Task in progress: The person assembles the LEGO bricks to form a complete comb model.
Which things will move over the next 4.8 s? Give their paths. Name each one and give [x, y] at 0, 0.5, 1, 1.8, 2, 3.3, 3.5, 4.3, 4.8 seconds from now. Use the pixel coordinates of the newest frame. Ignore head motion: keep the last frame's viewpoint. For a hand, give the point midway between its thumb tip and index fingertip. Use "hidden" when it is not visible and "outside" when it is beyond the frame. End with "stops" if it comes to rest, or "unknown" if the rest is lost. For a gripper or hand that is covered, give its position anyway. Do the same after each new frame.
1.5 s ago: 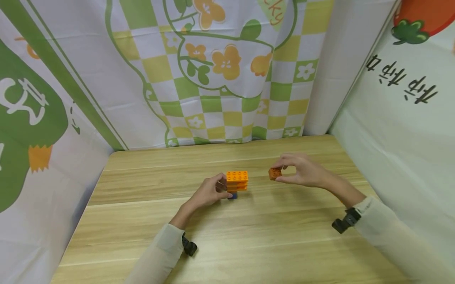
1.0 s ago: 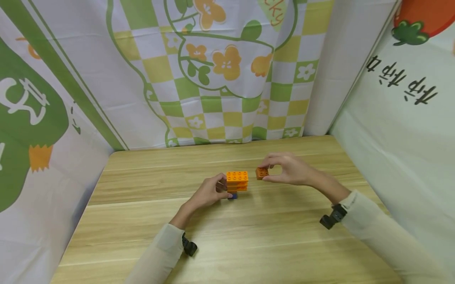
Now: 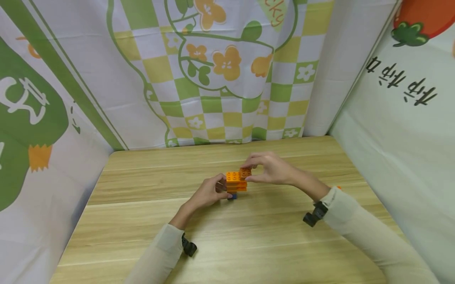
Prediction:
small brown square LEGO brick: [245, 173] [238, 172] [234, 172] stops
right hand: [247, 175] [239, 174] [235, 175] [233, 174] [233, 174] [233, 174] [233, 174] [258, 171] [275, 174]

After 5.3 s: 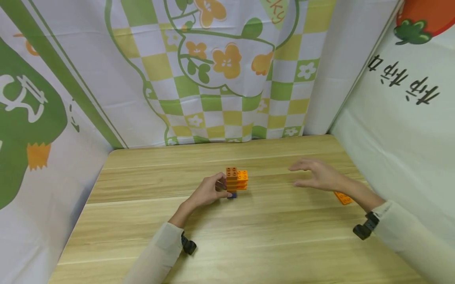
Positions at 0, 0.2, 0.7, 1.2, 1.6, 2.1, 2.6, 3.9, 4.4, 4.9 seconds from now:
flat orange rectangular LEGO brick: [343, 196] [343, 196] [343, 196] [343, 196] [343, 196] [340, 193] [341, 192] [335, 190] [325, 187] [313, 185]
right hand: [294, 177] [300, 179] [316, 184] [328, 188] [334, 191] [337, 193] [338, 192] [334, 189] [322, 187] [311, 182]

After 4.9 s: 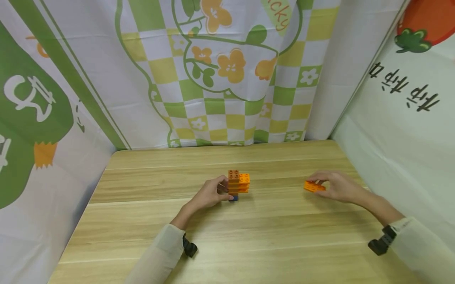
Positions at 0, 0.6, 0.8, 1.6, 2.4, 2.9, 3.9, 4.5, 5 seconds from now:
flat orange rectangular LEGO brick: [315, 188] [301, 183] [296, 182] [271, 177] [251, 173] [244, 172] [239, 172] stops
right hand: [312, 187] [299, 183] [294, 182] [270, 178] [250, 175] [243, 174] [237, 173] stops

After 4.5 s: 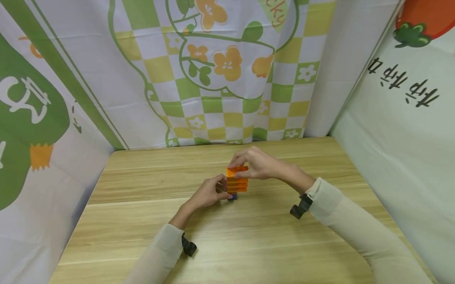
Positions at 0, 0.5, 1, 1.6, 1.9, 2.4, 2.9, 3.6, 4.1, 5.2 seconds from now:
orange and brown LEGO comb assembly with blue base: [235, 185] [235, 186] [235, 186] [235, 186] [235, 185] [236, 184] [234, 179] [233, 171] [231, 170] [231, 174]
small brown square LEGO brick: hidden hidden hidden hidden hidden hidden [232, 170] [230, 154] [230, 153] [229, 161]
flat orange rectangular LEGO brick: [237, 171] [237, 171] [237, 172] [238, 171] [238, 172] [238, 172] [237, 164] [236, 149] [235, 148] [233, 157]
left hand: [233, 190] [234, 190] [234, 190] [233, 190] [234, 190] [234, 190] [233, 185] [232, 175] stops
right hand: [234, 173] [234, 173] [234, 173] [236, 173] [242, 174] [245, 174] [246, 166] [245, 151] [243, 151] [242, 157]

